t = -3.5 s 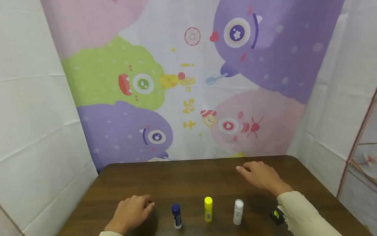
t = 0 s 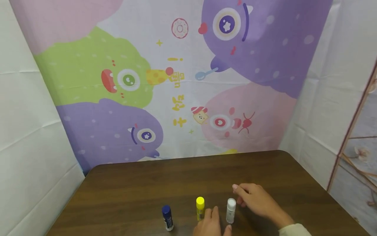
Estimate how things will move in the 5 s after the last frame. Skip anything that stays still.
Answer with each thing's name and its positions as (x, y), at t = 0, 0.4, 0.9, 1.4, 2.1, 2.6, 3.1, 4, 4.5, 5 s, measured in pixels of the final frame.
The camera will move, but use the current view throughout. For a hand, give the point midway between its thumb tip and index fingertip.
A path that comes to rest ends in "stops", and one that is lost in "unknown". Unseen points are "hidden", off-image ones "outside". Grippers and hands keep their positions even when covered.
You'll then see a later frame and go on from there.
white glue stick: (230, 212) (230, 212) (231, 212) (231, 211) (232, 213) (235, 211) (238, 213) (236, 214) (239, 218) (240, 216)
clear plastic cap: (232, 203) (232, 203) (231, 203) (232, 202) (235, 202) (239, 199) (244, 200) hidden hidden hidden
right hand: (229, 187) (228, 188) (228, 190) (223, 194) (225, 200) (230, 197) (232, 198) (233, 197) (239, 197) unknown

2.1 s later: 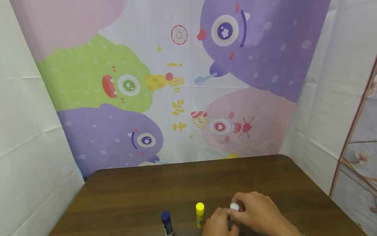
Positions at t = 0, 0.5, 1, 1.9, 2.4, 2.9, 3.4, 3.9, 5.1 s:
white glue stick: (232, 218) (235, 216) (238, 219) (236, 220) (238, 224) (239, 222) (239, 224) (237, 224) (237, 229)
clear plastic cap: (234, 207) (238, 205) (244, 205) hidden hidden hidden (267, 177) hidden (261, 205)
left hand: (230, 215) (236, 213) (237, 217) (231, 220) (232, 222) (231, 225) (237, 224) (236, 221) (235, 226)
right hand: (225, 205) (230, 202) (232, 204) (233, 202) (239, 202) unknown

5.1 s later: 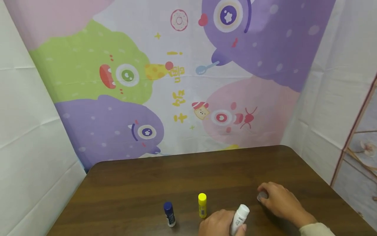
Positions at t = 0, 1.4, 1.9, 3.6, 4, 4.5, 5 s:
white glue stick: (239, 220) (237, 208) (238, 210) (243, 197) (240, 198) stops
left hand: (237, 217) (235, 204) (236, 206) unknown
right hand: (253, 191) (242, 196) (237, 205) (238, 192) (235, 192) (234, 193) (237, 187)

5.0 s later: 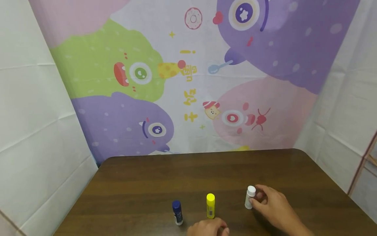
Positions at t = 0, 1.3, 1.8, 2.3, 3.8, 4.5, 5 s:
left hand: (224, 224) (221, 224) (222, 225) (220, 224) (214, 215) (211, 198) (214, 199)
right hand: (247, 190) (230, 204) (219, 198) (212, 197) (207, 196) (211, 195) (212, 196)

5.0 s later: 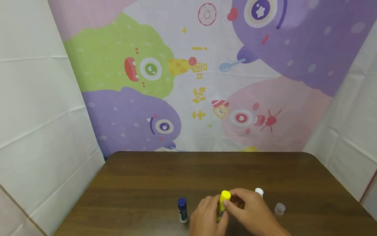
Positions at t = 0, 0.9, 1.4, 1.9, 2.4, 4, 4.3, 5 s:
yellow glue stick: (223, 207) (226, 212) (227, 212) (230, 215) (237, 204) (235, 202) (237, 213) (226, 208)
yellow cap: (225, 196) (232, 202) (233, 200) (237, 202) (246, 191) (244, 188) (247, 182) (256, 167)
left hand: (221, 200) (225, 206) (227, 206) (228, 208) (233, 203) (231, 201) (233, 210) (229, 197)
right hand: (219, 196) (227, 202) (227, 200) (230, 200) (236, 191) (235, 186) unknown

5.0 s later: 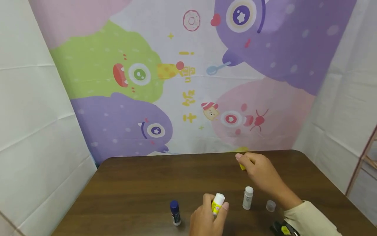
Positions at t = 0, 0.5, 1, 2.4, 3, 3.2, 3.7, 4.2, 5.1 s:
yellow glue stick: (216, 207) (210, 207) (205, 206) (205, 207) (205, 207) (206, 207) (212, 208) (214, 210) (212, 199)
yellow cap: (243, 165) (236, 172) (231, 193) (234, 225) stops
left hand: (219, 197) (214, 196) (208, 196) (209, 196) (209, 196) (209, 196) (215, 198) (216, 199) (209, 214)
right hand: (237, 160) (229, 166) (221, 190) (225, 222) (225, 223) (222, 217) (214, 213) (212, 207) (210, 195)

